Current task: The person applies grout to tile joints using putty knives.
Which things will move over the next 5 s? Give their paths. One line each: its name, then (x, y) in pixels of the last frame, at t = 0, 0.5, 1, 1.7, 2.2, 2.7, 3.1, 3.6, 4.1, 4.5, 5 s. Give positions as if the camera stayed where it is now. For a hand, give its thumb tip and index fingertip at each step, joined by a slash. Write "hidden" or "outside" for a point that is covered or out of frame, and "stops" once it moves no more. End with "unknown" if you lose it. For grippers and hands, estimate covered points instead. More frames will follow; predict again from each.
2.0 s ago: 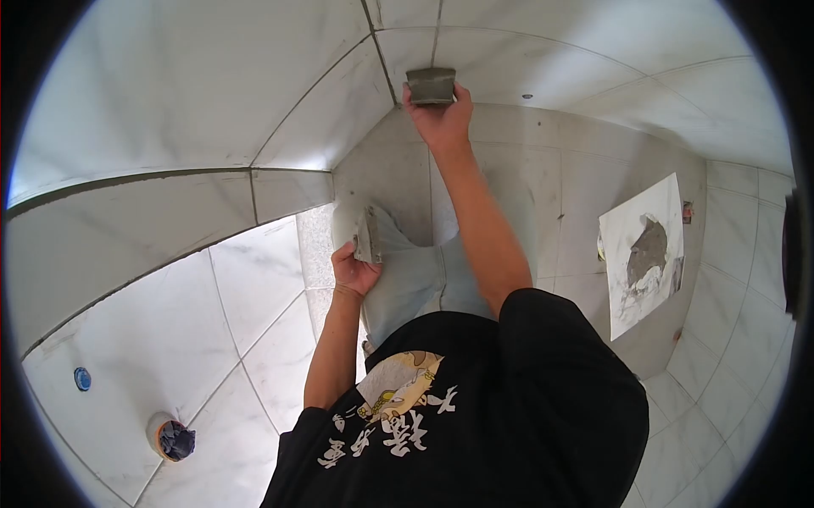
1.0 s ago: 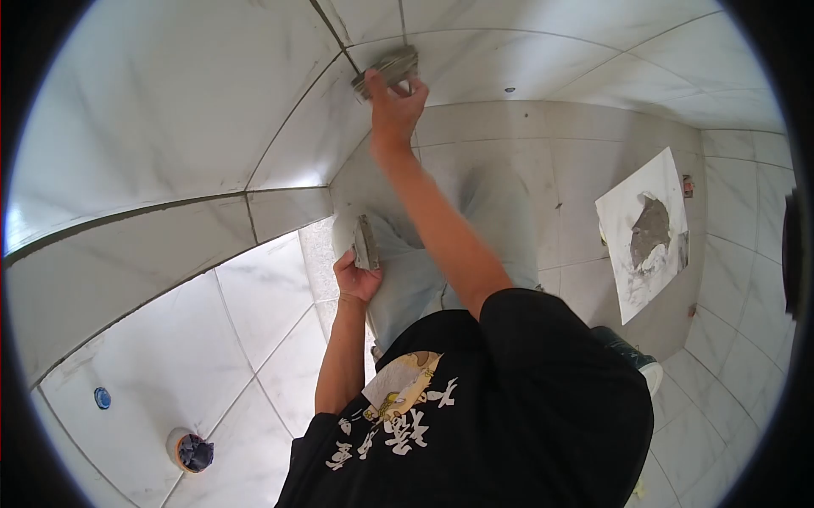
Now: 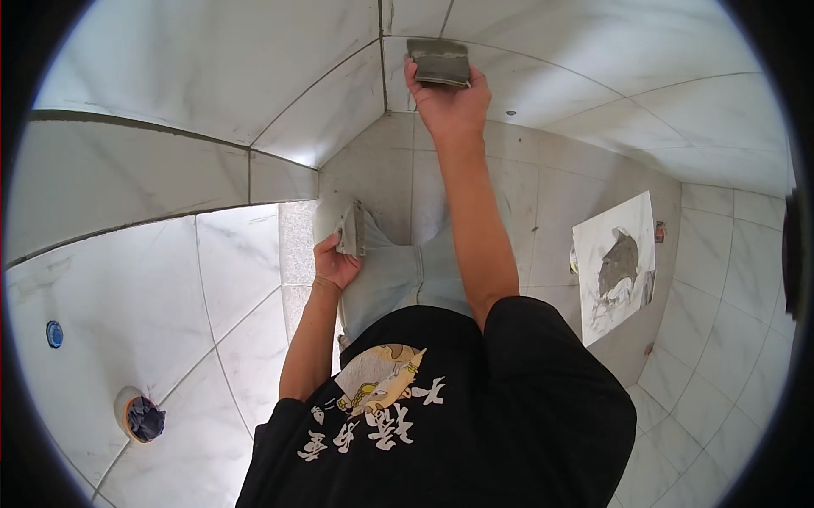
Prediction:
grout-covered flat putty knife: (440, 63) (408, 48) (422, 94) (427, 76) (409, 62) (409, 84) (418, 68) (435, 56) (420, 78) (414, 58) (443, 71)
right hand: (469, 63)/(447, 47) (386, 49)/(422, 55) (439, 85)/(423, 81) (417, 89)/(441, 72) (386, 84)/(423, 60) (439, 81)/(409, 69) (440, 65)/(418, 48) (455, 57)/(422, 41) (447, 81)/(418, 63) (437, 57)/(415, 39) (474, 74)/(442, 55)

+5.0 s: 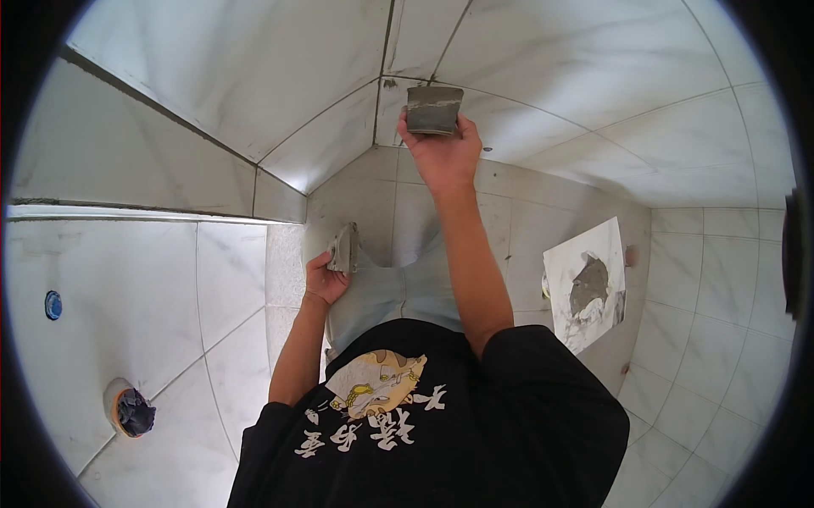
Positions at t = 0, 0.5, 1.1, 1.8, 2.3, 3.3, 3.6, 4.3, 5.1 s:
grout-covered flat putty knife: (434, 110) (425, 70) (452, 68) (415, 48) (440, 87) (437, 104) (472, 23) (455, 97) outside
right hand: (460, 114)/(434, 96) (390, 65)/(427, 72) (485, 72)/(451, 60) (404, 33)/(423, 52) (439, 114)/(462, 79) (426, 131)/(442, 94) (481, 58)/(466, 19) (451, 121)/(454, 78) (500, 2)/outside

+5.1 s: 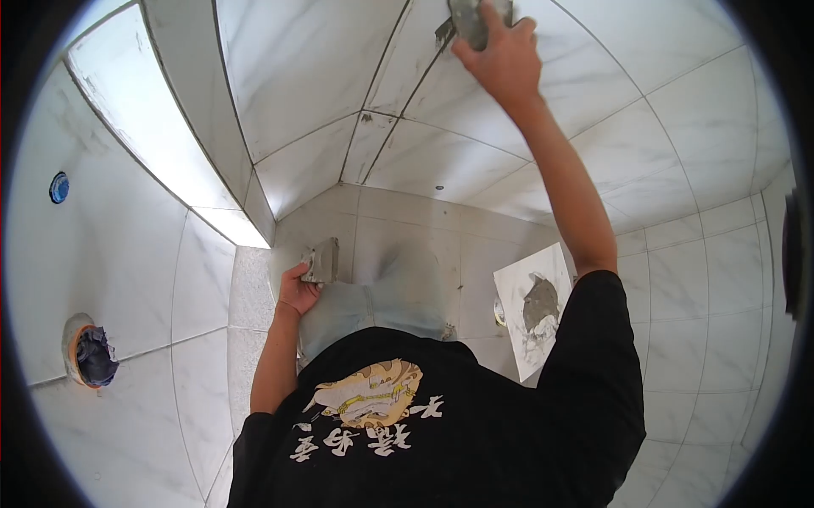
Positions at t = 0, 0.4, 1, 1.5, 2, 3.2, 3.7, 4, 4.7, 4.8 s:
grout-covered flat putty knife: (478, 15) (474, 32) outside outside outside outside outside (484, 23) outside outside
grout-covered flat putty knife: (320, 262) (321, 260) (322, 261) (321, 262) (324, 260) (365, 228) (348, 257) stops
left hand: (305, 264)/(315, 256) (306, 263)/(316, 255) (307, 264)/(314, 257) (306, 262)/(315, 253) (307, 261)/(316, 255) (345, 219)/(352, 215) (331, 255)/(338, 253) stops
right hand: (462, 49)/(480, 10) (476, 66)/(473, 25) (485, 23)/outside (515, 16)/outside (501, 4)/outside (521, 29)/outside (511, 5)/outside (470, 62)/(481, 18) (492, 5)/outside outside

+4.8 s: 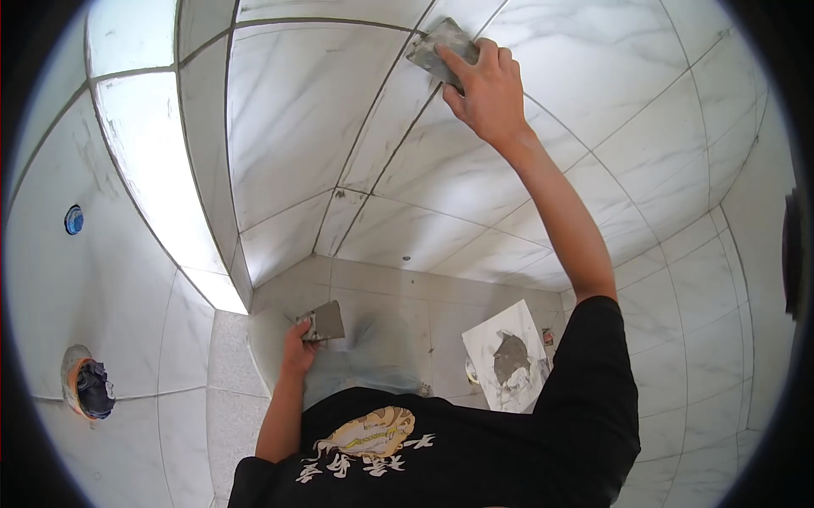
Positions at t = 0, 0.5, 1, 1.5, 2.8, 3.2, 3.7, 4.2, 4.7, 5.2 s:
grout-covered flat putty knife: (444, 53) (468, 61) (503, 42) (483, 59) outside outside outside outside outside outside
right hand: (455, 85)/(443, 49) (483, 89)/(468, 59) (510, 74)/(500, 42) (470, 83)/(486, 45) (562, 22)/outside (564, 21)/outside (576, 10)/outside outside outside outside

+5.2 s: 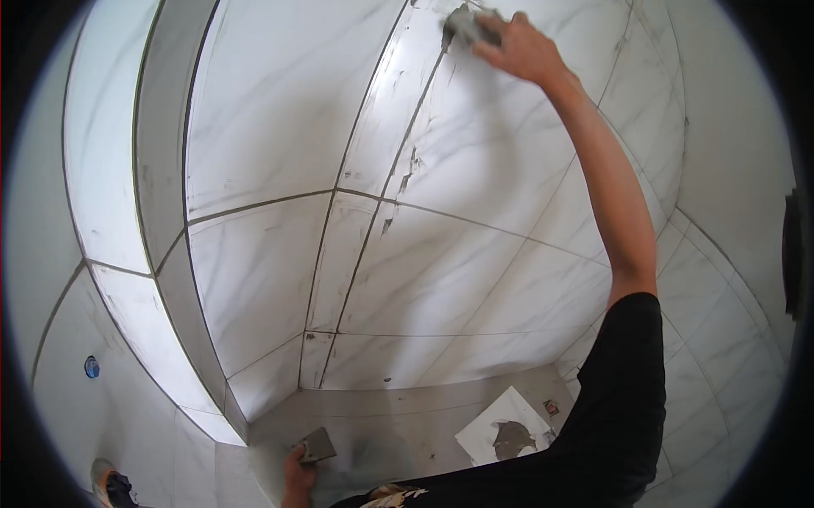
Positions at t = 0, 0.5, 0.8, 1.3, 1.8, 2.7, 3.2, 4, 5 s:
grout-covered flat putty knife: (473, 29) (433, 97) (469, 49) (477, 29) (459, 22) (370, 372) (495, 30) (427, 149) (366, 308)
grout-covered flat putty knife: (315, 446) (315, 446) (315, 448) (312, 447) (313, 447) (338, 404) (317, 401) (321, 434) (311, 457)
left hand: (302, 448)/(307, 440) (300, 448)/(303, 440) (299, 448)/(303, 441) (297, 448)/(302, 443) (299, 448)/(302, 442) (316, 410)/(327, 402) (291, 408)/(298, 398) (299, 440)/(306, 433) (290, 462)/(294, 453)
right hand: (477, 54)/(477, 26) (425, 119)/(441, 95) (476, 77)/(473, 41) (486, 49)/(484, 28) (463, 33)/(475, 35) (389, 395)/(362, 366) (486, 43)/(505, 24) (419, 169)/(439, 135) (362, 327)/(371, 299)

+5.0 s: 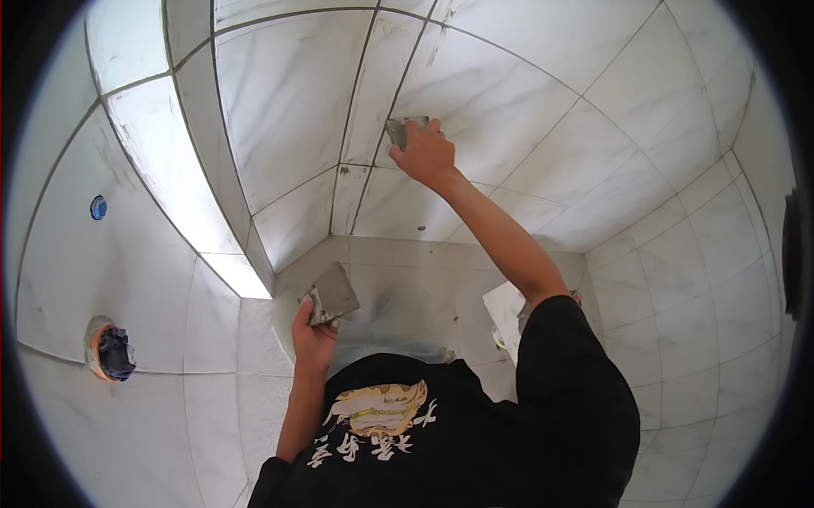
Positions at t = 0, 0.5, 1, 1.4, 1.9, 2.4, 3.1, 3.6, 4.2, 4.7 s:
grout-covered flat putty knife: (406, 131) (413, 244) (438, 46) (401, 107) (382, 248) (491, 275) (504, 297) (473, 252) (450, 245) (447, 238)
grout-covered flat putty knife: (331, 295) (354, 252) (341, 281) (296, 295) (330, 297) (437, 229) (434, 281) (371, 269) (376, 266) (378, 265)
left hand: (308, 300)/(313, 290) (330, 261)/(340, 251) (319, 285)/(327, 274) (276, 301)/(286, 290) (310, 305)/(318, 295) (419, 237)/(423, 221) (419, 280)/(435, 273) (367, 262)/(363, 262) (373, 256)/(369, 258) (373, 255)/(370, 257)
right hand: (400, 150)/(412, 122) (426, 276)/(407, 237) (419, 66)/(452, 38) (382, 123)/(408, 99) (403, 272)/(382, 246) (517, 269)/(483, 264) (519, 291)/(493, 288) (484, 257)/(472, 246) (455, 243)/(450, 245) (449, 235)/(450, 240)

